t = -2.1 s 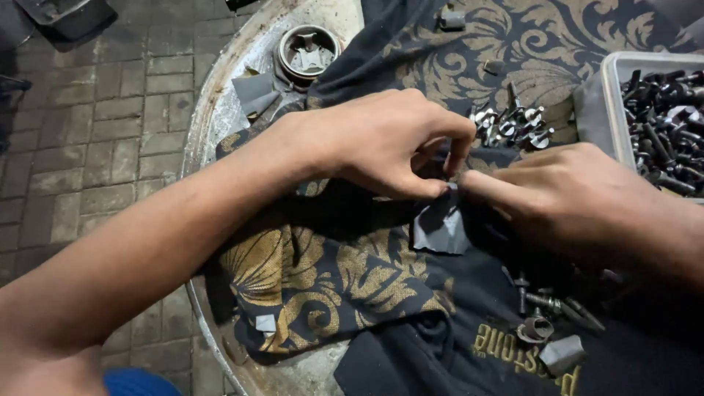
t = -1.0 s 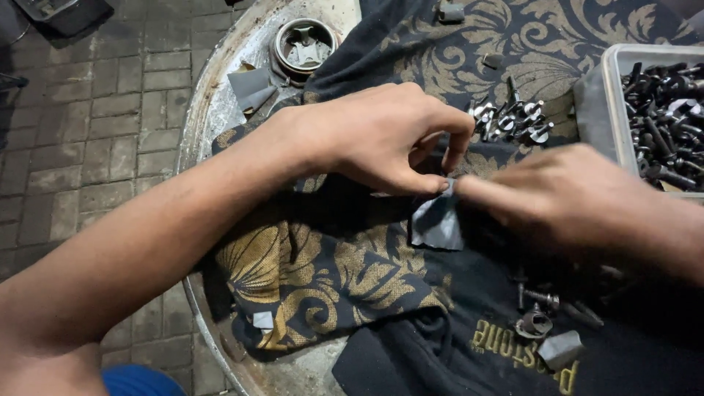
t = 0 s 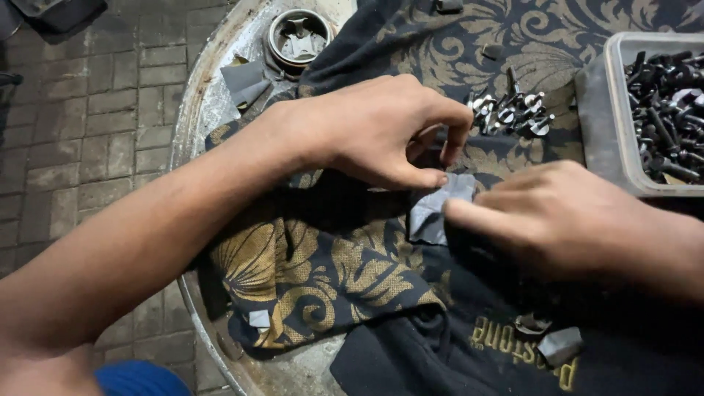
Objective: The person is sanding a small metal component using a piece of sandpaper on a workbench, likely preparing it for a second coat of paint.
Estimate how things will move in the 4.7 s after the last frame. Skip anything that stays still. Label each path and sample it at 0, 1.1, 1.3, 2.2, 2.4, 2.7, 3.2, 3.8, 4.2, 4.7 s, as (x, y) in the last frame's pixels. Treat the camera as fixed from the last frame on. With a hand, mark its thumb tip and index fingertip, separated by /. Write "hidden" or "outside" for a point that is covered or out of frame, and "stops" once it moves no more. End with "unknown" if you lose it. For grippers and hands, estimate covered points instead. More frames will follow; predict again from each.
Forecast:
small metal bolt: (445, 213) (448, 209) (448, 209) (452, 195) (446, 215) (447, 210) (444, 218) (446, 212) (455, 184) (450, 203)
right hand: (493, 222)/(457, 210) (484, 223)/(459, 208) (480, 224)/(458, 209) (492, 212)/(462, 191) (494, 229)/(453, 211) (488, 227)/(454, 204) (483, 232)/(455, 216) (490, 228)/(454, 207) (501, 206)/(464, 179) (499, 217)/(459, 201)

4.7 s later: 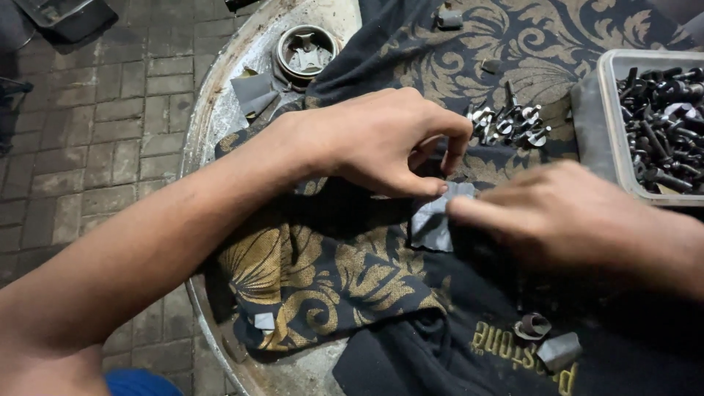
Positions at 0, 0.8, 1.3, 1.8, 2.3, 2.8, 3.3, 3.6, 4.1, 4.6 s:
small metal bolt: (450, 211) (450, 211) (450, 210) (452, 200) (454, 196) (451, 209) (446, 223) (447, 226) (446, 222) (452, 201)
right hand: (498, 225)/(459, 209) (489, 225)/(464, 210) (487, 226)/(458, 207) (494, 219)/(461, 196) (504, 216)/(462, 192) (492, 221)/(459, 206) (495, 238)/(459, 219) (489, 238)/(454, 221) (488, 234)/(452, 217) (495, 219)/(457, 195)

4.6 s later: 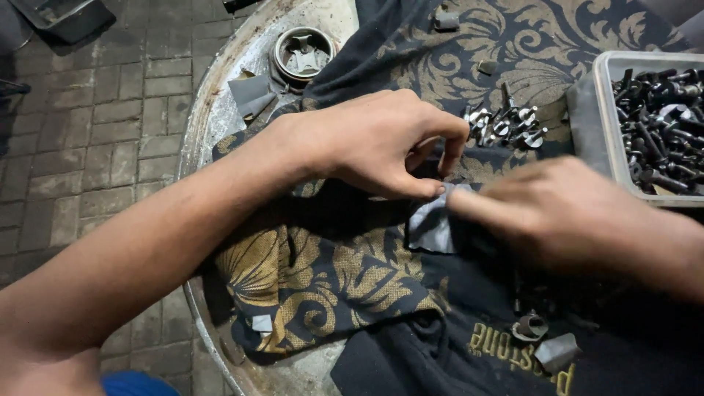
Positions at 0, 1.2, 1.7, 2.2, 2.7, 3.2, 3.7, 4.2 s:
small metal bolt: (450, 204) (448, 218) (453, 194) (447, 214) (448, 214) (447, 215) (452, 197) (449, 210)
right hand: (492, 221)/(454, 197) (486, 232)/(455, 215) (502, 215)/(465, 192) (485, 230)/(460, 215) (493, 227)/(457, 212) (495, 229)/(454, 209) (499, 217)/(469, 201) (507, 224)/(463, 207)

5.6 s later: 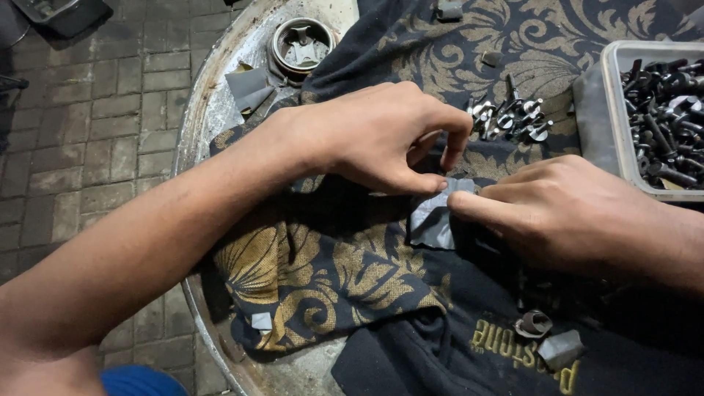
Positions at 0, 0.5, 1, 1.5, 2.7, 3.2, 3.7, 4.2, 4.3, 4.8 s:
small metal bolt: (451, 206) (451, 204) (450, 210) (445, 217) (464, 188) (460, 185) (460, 183) (457, 189) stops
right hand: (502, 215)/(462, 205) (505, 217)/(463, 205) (495, 220)/(465, 210) (488, 231)/(460, 217) (482, 200)/(483, 182) (496, 196)/(468, 174) (483, 193)/(472, 176) (475, 200)/(473, 194) (478, 204)/(470, 192) (473, 197)/(468, 181)

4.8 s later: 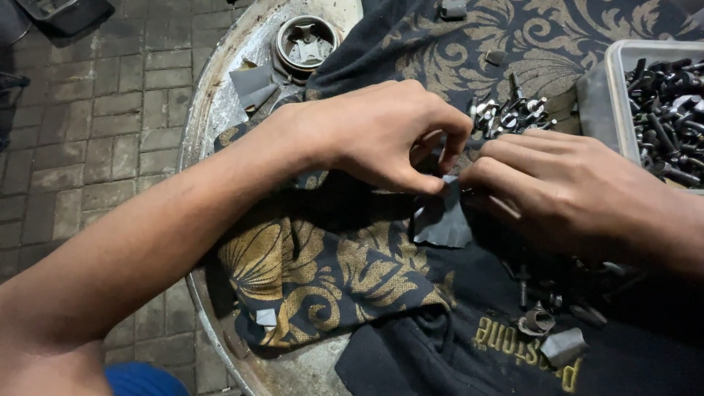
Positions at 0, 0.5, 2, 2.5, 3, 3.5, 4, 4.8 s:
right hand: (477, 195)/(473, 179) (476, 197)/(485, 185) (473, 200)/(478, 184) (471, 197)/(481, 186) (474, 199)/(479, 185) (471, 197)/(479, 185) (471, 201)/(477, 185) (472, 202)/(476, 194)

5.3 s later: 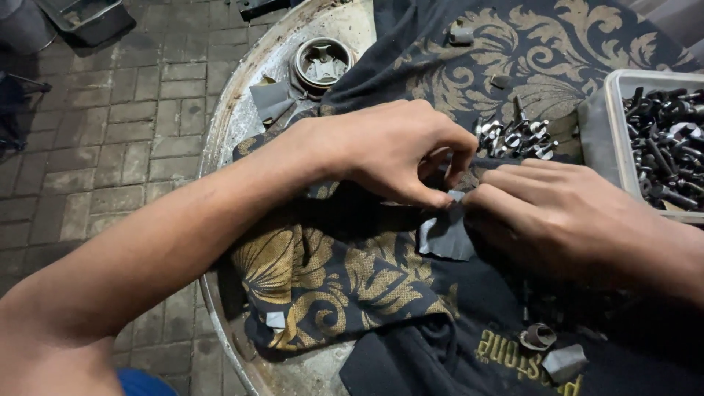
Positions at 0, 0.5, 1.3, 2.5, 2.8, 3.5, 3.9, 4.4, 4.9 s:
small metal bolt: (465, 209) (470, 199) (471, 196) (471, 196) (470, 198) (466, 204) (464, 206) (465, 205) (469, 198)
right hand: (478, 222)/(482, 212) (479, 212)/(481, 197) (489, 215)/(480, 191) (489, 214)/(484, 192) (493, 208)/(482, 194) (482, 216)/(483, 208) (477, 218)/(487, 210) (476, 219)/(479, 206) (485, 211)/(483, 195)

